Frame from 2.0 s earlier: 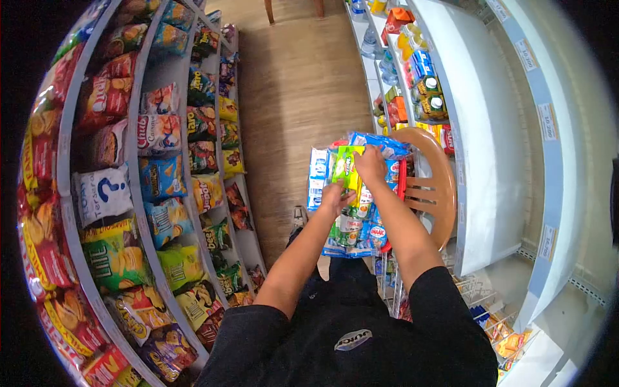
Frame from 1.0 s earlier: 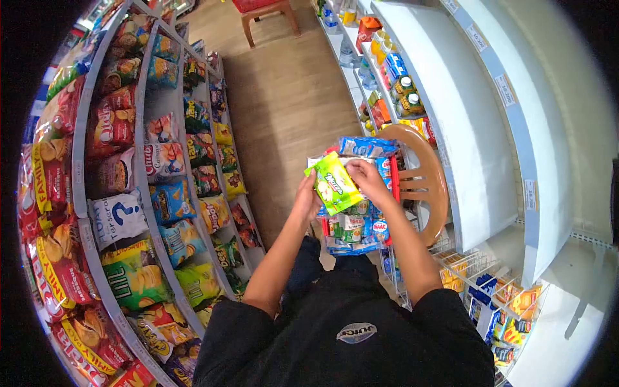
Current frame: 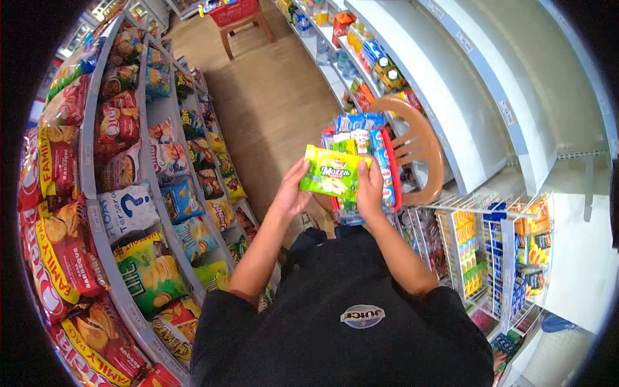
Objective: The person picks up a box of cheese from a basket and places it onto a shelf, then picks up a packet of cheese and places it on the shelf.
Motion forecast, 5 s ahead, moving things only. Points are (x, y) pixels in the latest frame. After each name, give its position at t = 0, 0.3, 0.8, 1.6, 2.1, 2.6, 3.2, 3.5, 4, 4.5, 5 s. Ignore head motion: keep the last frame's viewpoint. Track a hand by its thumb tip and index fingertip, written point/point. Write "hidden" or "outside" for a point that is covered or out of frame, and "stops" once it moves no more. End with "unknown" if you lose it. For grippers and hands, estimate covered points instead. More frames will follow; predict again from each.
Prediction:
green Mozza cheese packet: (335, 173) (337, 172) (371, 199) (446, 302) (456, 305) (469, 284) stops
left hand: (305, 160)/(315, 151) (312, 154)/(326, 156) (355, 171)/(367, 177) (461, 285)/(456, 289) (468, 292)/(464, 292) (475, 276)/(474, 269) (473, 277)/(478, 271) (474, 284)/(478, 279) (470, 282)/(477, 281) (472, 285)/(479, 282) (471, 284)/(477, 274)
right hand: (361, 160)/(356, 156) (363, 160)/(356, 155) (407, 194)/(399, 188) (467, 316)/(465, 311) (467, 322)/(469, 318) (476, 303)/(478, 301) (468, 300)/(476, 298) stops

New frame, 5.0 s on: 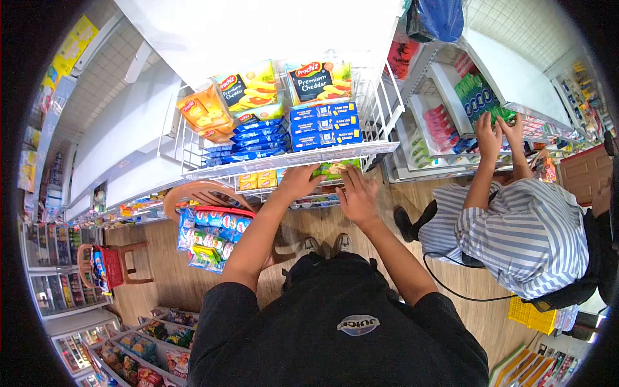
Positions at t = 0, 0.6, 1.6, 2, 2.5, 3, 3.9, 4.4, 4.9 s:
green Mozza cheese packet: (206, 253) (206, 253) (206, 253) (206, 253) (206, 253) (207, 251) (192, 271) (191, 291) (187, 298)
left hand: (324, 175)/(320, 159) (322, 177)/(319, 160) (275, 288)/(274, 284) (254, 317)/(256, 313) (216, 285)/(219, 282) (191, 254)/(186, 251) (173, 283)/(181, 280) (173, 309)/(177, 301) (168, 316)/(172, 308)
right hand: (340, 187)/(346, 170) (342, 189)/(346, 172) (299, 254)/(294, 252) (253, 263)/(252, 262) (208, 251)/(212, 248) (210, 256)/(214, 258) (173, 257)/(178, 256) (169, 277)/(172, 278) (166, 283)/(169, 283)

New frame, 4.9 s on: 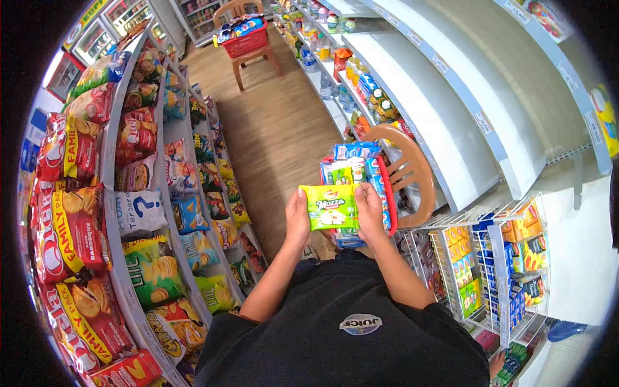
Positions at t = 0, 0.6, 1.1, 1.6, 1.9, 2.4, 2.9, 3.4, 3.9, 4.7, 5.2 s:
green Mozza cheese packet: (330, 206) (361, 227) (429, 286) (456, 311) (468, 302) (467, 299) (467, 298) (466, 298) (468, 299) stops
left hand: (300, 188)/(313, 190) (341, 198)/(353, 199) (436, 274)/(438, 269) (462, 309)/(470, 294) (472, 302)/(479, 293) (470, 295)/(471, 285) (472, 299)/(476, 289) (466, 295)/(473, 286) (469, 296)/(472, 288) (380, 295)/(381, 291) (302, 296)/(302, 299)
right hand: (358, 186)/(353, 187) (399, 221)/(393, 219) (458, 299)/(458, 294) (467, 328)/(469, 326) (472, 323)/(476, 319) (470, 317)/(479, 315) (468, 312)/(479, 312) (466, 311)/(478, 312) (464, 312)/(478, 312) (422, 312)/(425, 306) (388, 284)/(387, 280)

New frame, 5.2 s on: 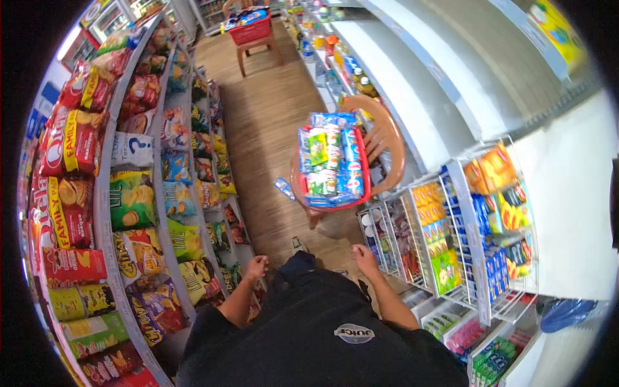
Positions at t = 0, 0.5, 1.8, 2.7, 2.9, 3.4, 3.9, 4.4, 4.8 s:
green Mozza cheese packet: (318, 148) (318, 148) (322, 151) (294, 130) (289, 128) (281, 134) (310, 140) (391, 218) (419, 277)
left hand: (267, 252)/(267, 257) (283, 189)/(285, 190) (317, 133)/(318, 130) (270, 108)/(274, 118) (262, 108)/(270, 119) (252, 111)/(264, 120) (286, 110)/(295, 118) (388, 188)/(392, 188) (418, 261)/(422, 252)
right hand: (354, 246)/(354, 244) (328, 174)/(326, 175) (322, 154)/(316, 161) (312, 109)/(305, 113) (309, 103)/(301, 107) (303, 110)/(295, 113) (337, 127)/(329, 125) (417, 233)/(413, 227) (434, 299)/(440, 297)

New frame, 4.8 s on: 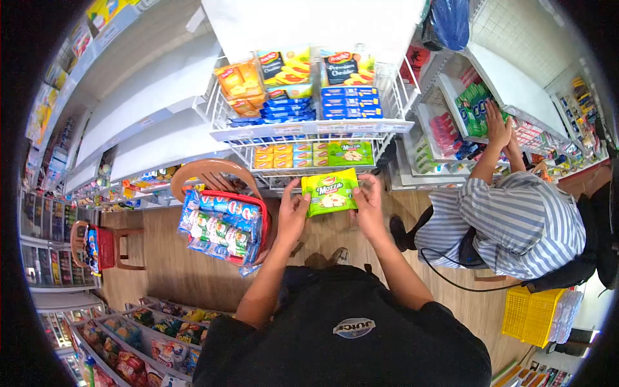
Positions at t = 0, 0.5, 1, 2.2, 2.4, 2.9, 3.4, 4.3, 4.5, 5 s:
green Mozza cheese packet: (331, 192) (343, 162) (350, 154) (356, 149) (355, 150) (354, 153) (354, 153) (349, 153) stops
left hand: (307, 193)/(302, 184) (328, 162)/(327, 152) (335, 152)/(331, 144) (360, 155)/(346, 141) (358, 157)/(345, 141) (352, 166)/(341, 142) (354, 168)/(341, 141) (343, 173)/(327, 146) (332, 195)/(327, 173) (288, 251)/(292, 248)
right hand: (355, 185)/(357, 176) (365, 166)/(363, 158) (360, 164)/(363, 151) (354, 174)/(364, 154) (356, 178)/(366, 156) (356, 183)/(362, 159) (358, 185)/(364, 163) (359, 191)/(365, 168) (360, 205)/(367, 182) (341, 234)/(337, 228)

